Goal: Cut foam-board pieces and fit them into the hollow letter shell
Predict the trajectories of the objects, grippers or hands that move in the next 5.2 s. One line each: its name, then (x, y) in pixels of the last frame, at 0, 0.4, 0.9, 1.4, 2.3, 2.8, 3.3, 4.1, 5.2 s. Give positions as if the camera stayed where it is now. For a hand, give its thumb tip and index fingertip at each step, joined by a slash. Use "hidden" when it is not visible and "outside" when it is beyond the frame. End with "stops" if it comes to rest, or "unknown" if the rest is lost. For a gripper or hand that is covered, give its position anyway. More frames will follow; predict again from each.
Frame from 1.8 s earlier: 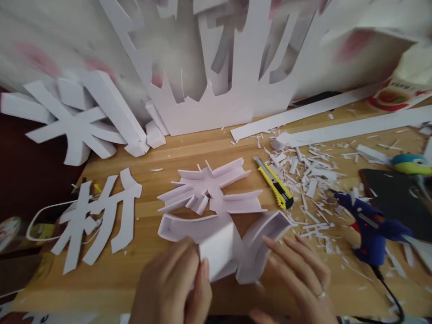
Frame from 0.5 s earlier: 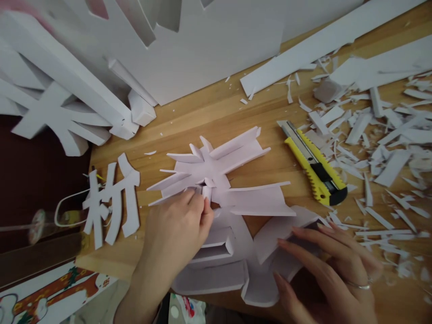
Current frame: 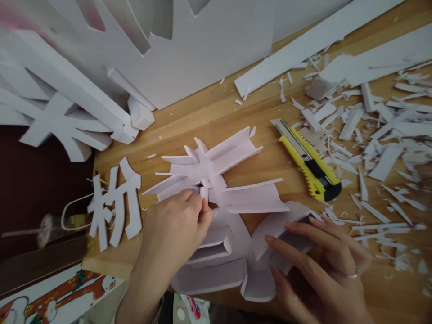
small rectangular foam-board piece: (204, 193) (204, 195) (197, 198) (202, 195) outside hidden hidden hidden outside
left hand: (198, 200)/(195, 216) (198, 201)/(192, 218) (194, 202)/(190, 222) (197, 202)/(192, 222) outside unknown
right hand: (280, 257)/(269, 242) (280, 258)/(269, 243) (263, 261)/(259, 236) (266, 260)/(260, 238) outside/(255, 317) outside outside outside outside

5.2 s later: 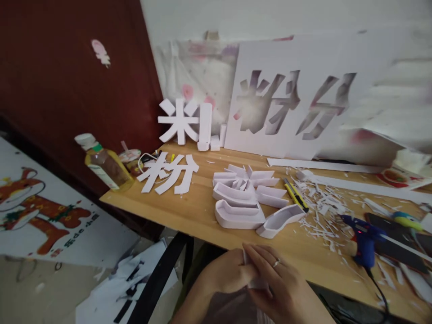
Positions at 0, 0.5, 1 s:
small rectangular foam-board piece: (257, 277) (252, 258) (267, 255)
right hand: (263, 272)/(245, 243) (259, 259)/(259, 262) (268, 240)/(274, 258)

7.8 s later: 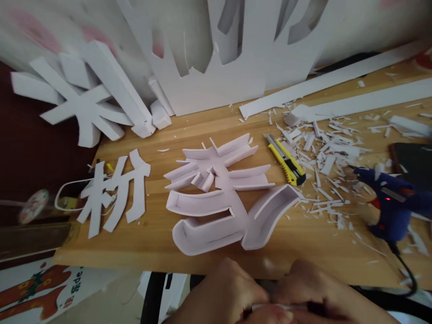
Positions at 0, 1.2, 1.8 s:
hollow white foam letter shell: (229, 196) (229, 195) (158, 159)
small rectangular foam-board piece: (273, 308) (295, 242) (312, 271)
left hand: (283, 315)/outside (203, 244)/(182, 214) (114, 232)/(148, 141)

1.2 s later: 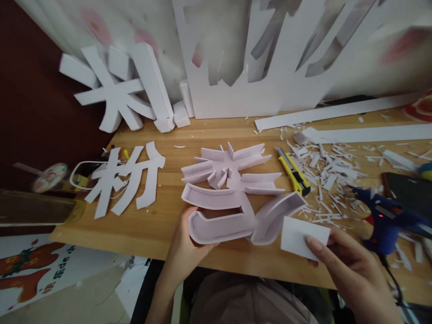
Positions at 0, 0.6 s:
hollow white foam letter shell: (240, 195) (208, 146)
small rectangular foam-board piece: (304, 238) (315, 266)
left hand: (211, 237)/(195, 206) (181, 193)/(227, 127)
right hand: (305, 236)/(303, 239) (327, 270)/(306, 259)

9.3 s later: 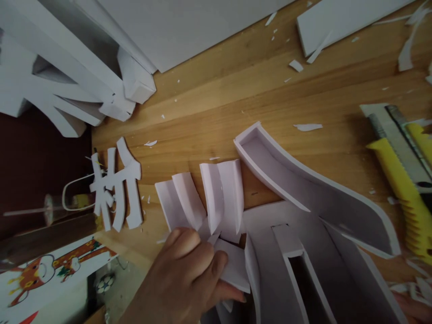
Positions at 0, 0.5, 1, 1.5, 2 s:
small rectangular foam-board piece: (232, 265) (230, 263) (224, 275) (216, 271) (211, 265)
left hand: (242, 272)/(221, 267) (245, 296)/(220, 258) (202, 270)/(191, 259) (204, 263)/(205, 256) (201, 262)/(201, 250)

